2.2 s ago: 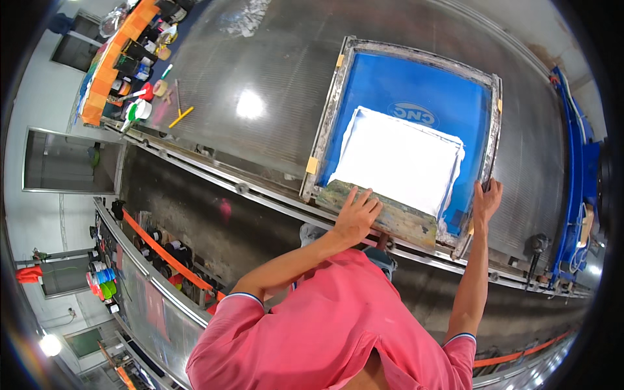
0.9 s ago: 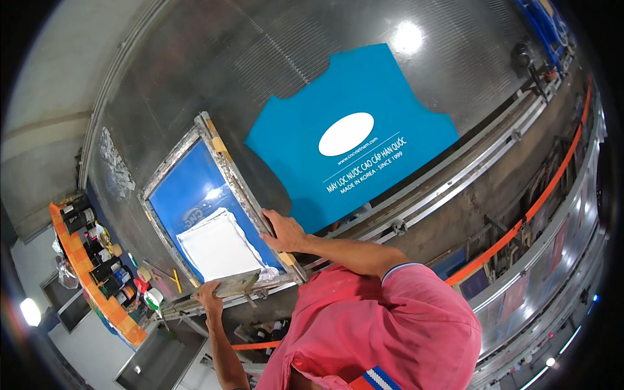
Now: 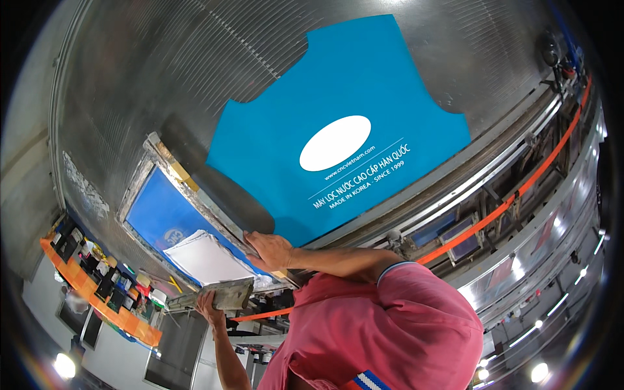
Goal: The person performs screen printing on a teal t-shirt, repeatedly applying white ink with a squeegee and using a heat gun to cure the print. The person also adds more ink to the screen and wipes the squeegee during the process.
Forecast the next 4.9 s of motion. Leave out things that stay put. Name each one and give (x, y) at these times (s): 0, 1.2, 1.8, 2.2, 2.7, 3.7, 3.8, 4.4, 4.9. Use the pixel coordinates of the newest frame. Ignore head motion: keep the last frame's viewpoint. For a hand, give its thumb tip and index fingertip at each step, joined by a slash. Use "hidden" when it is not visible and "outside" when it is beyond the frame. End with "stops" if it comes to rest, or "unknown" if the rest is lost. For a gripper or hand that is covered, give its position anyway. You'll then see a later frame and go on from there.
blue mesh printing screen: (190, 226) (191, 216) (204, 217) (203, 170) (195, 232) stops
wooden squeegee: (226, 294) (231, 287) (216, 315) (250, 328) (185, 338) (192, 295) (184, 297) (196, 250) (187, 242)
white ink tub with spatula: (158, 297) (158, 297) (158, 297) (158, 297) (158, 297) (160, 287) (162, 290) (164, 298) (183, 320)
left hand: (221, 297)/(213, 292) (227, 304)/(222, 289) (229, 308)/(219, 307) (260, 326)/(248, 320) (213, 337)/(206, 336) (166, 271)/(171, 271) (164, 276)/(171, 273) (170, 286)/(172, 287) (194, 304)/(187, 309)
right hand: (249, 257)/(245, 234) (244, 245)/(241, 220) (251, 225)/(247, 206) (264, 174)/(270, 160) (205, 357)/(190, 361) (216, 319)/(216, 314) (209, 323)/(208, 321) (209, 255)/(197, 254) (190, 241)/(187, 241)

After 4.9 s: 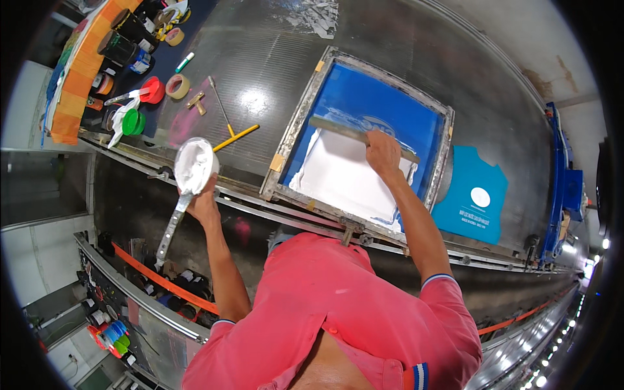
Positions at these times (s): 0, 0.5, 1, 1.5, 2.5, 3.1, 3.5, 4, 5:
wooden squeegee: (363, 139) (357, 162) (340, 178) (362, 166) (476, 252) (447, 177) (380, 125) (381, 131) (380, 182)
white ink tub with spatula: (196, 166) (211, 173) (219, 187) (250, 197) (308, 190) (348, 224) (271, 179) (260, 173) (244, 207)
left hand: (217, 175)/(186, 169) (232, 183)/(202, 171) (238, 195)/(211, 184) (257, 203)/(235, 180) (338, 200)/(319, 133) (363, 219)/(352, 145) (280, 206)/(270, 174) (263, 207)/(243, 179) (266, 225)/(247, 190)
right hand: (372, 143)/(369, 140) (358, 170)/(369, 163) (341, 185)/(351, 178) (370, 172)/(370, 164) (473, 256)/(482, 212) (433, 175)/(447, 157) (394, 139)/(395, 116) (388, 136)/(385, 118) (389, 180)/(387, 162)

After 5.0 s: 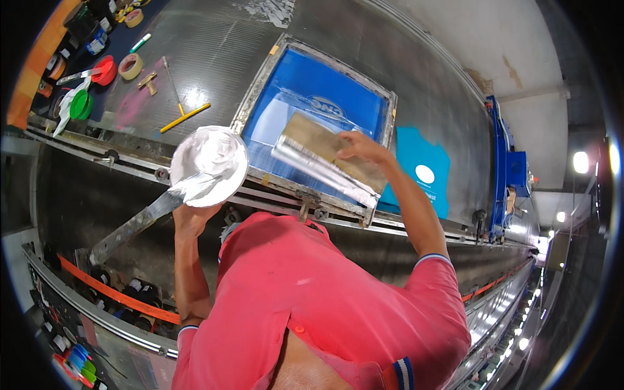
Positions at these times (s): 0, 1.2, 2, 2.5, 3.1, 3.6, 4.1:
wooden squeegee: (330, 158) (370, 118) (302, 179) (286, 164) (312, 161) (324, 175) (410, 155)
white ink tub with spatula: (209, 166) (290, 145) (160, 153) (153, 148) (168, 136) (171, 152) (262, 159)
left hand: (222, 201)/(199, 166) (275, 190)/(267, 155) (185, 178)/(145, 147) (180, 175)/(138, 144) (184, 170)/(160, 137) (193, 179)/(155, 145) (264, 189)/(246, 136)
right hand: (339, 155)/(335, 140) (335, 133)/(339, 116) (319, 190)/(316, 178) (283, 163)/(284, 152) (308, 162)/(311, 153) (322, 169)/(323, 159) (433, 155)/(425, 142)

